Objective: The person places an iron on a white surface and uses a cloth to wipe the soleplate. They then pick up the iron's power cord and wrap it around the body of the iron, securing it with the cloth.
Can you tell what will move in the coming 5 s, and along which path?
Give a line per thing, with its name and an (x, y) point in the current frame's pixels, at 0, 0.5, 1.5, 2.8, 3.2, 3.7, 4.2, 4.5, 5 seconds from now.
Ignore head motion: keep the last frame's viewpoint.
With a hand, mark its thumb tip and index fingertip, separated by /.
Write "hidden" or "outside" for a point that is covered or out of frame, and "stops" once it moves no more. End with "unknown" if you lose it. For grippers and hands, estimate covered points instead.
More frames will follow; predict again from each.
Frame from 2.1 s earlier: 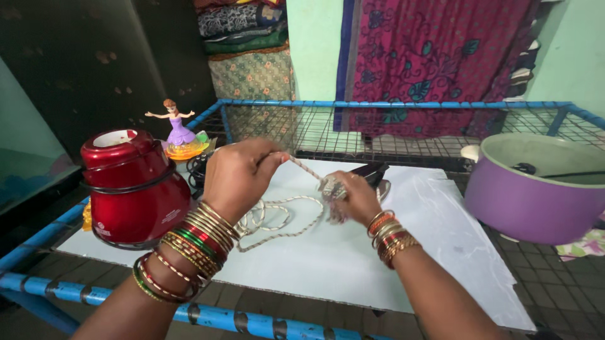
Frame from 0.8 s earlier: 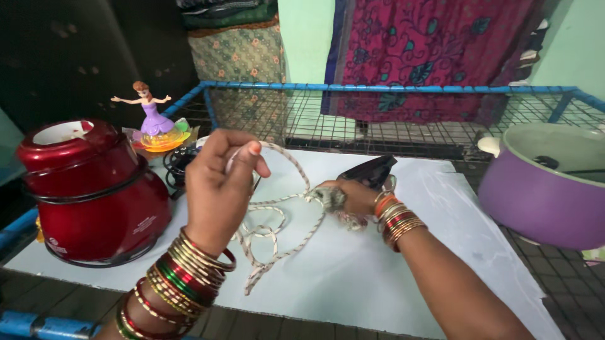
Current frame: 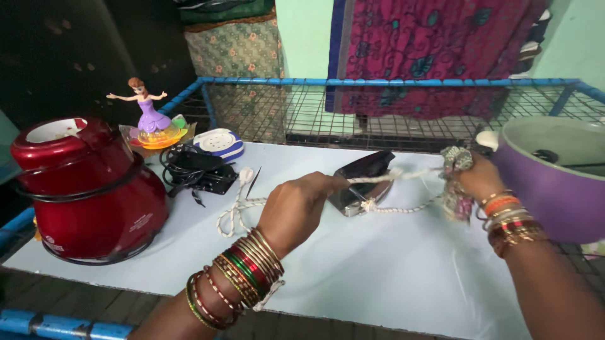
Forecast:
green patterned cloth: (457, 179) (369, 203) (442, 212) (407, 209) (388, 228) (448, 192) (385, 222) (403, 206) (425, 205)
white braided iron power cord: (369, 179) (282, 214) (380, 204) (304, 245) (319, 258) (350, 209) (325, 256) (351, 265) (391, 201)
left hand: (325, 192)/(342, 183) (357, 195)/(361, 179) (366, 197)/(367, 193) (376, 219)/(364, 203) (378, 226)/(388, 210) (345, 211)/(358, 194) (360, 198)/(367, 193) (389, 199)/(384, 189) (385, 212)/(367, 209)
right hand: (451, 169)/(461, 154) (363, 221)/(356, 159) (441, 217)/(432, 196) (425, 179)/(408, 176) (398, 236)/(404, 170) (442, 178)/(445, 164) (392, 239)/(379, 174) (388, 211)/(382, 171) (410, 210)/(418, 195)

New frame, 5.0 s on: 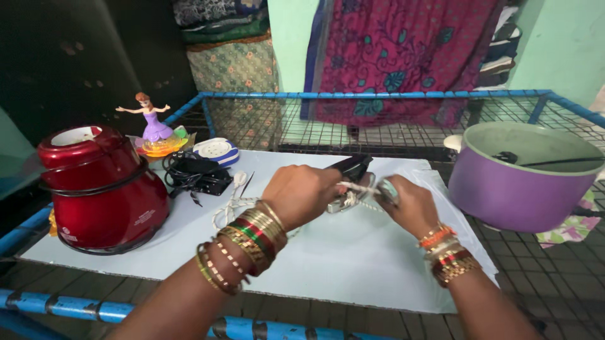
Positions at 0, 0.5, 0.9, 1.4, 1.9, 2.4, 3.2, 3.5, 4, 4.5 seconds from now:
green patterned cloth: (388, 193) (395, 203) (364, 201) (444, 198) (446, 179) (312, 207) (386, 189) (322, 217) (395, 197) (337, 210)
white braided iron power cord: (354, 187) (347, 186) (271, 198) (351, 185) (324, 171) (292, 177) (317, 184) (300, 183) (331, 196) (319, 202)
left hand: (344, 192)/(330, 191) (337, 188)/(327, 188) (348, 200)/(346, 197) (316, 198)/(312, 196) (307, 195)/(305, 189) (310, 211)/(310, 207) (299, 197)/(299, 189) (316, 211)/(317, 210) (308, 201)/(308, 195) (315, 209)/(315, 203)
right hand: (376, 197)/(382, 184) (377, 203)/(386, 181) (347, 204)/(350, 182) (429, 184)/(441, 175) (449, 162)/(454, 152) (321, 203)/(305, 188) (372, 187)/(377, 163) (324, 223)/(310, 194) (394, 203)/(393, 192) (334, 214)/(331, 180)

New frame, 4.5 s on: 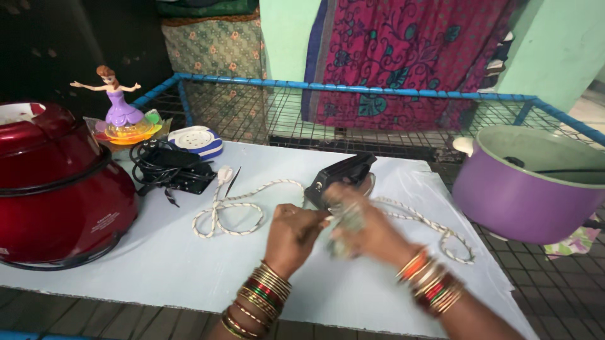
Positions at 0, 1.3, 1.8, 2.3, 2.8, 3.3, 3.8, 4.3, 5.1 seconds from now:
green patterned cloth: (346, 227) (336, 229) (382, 218) (405, 196) (369, 216) (383, 233) (397, 232) (421, 218) (437, 215)
white braided iron power cord: (326, 217) (325, 219) (340, 214) (332, 207) (335, 214) (334, 214) (328, 203) (342, 219) (326, 214)
left hand: (320, 225)/(322, 219) (328, 233)/(330, 228) (324, 225)/(325, 216) (315, 215)/(316, 207) (328, 241)/(329, 216) (327, 223)/(330, 210) (282, 198)/(297, 197) (298, 233)/(301, 234) (280, 221)/(281, 217)
right hand: (343, 231)/(340, 191) (336, 241)/(324, 206) (378, 219)/(378, 208) (399, 192)/(399, 168) (358, 210)/(361, 200) (359, 204)/(369, 199) (378, 208)/(390, 207) (406, 197)/(416, 195) (423, 194)/(441, 193)

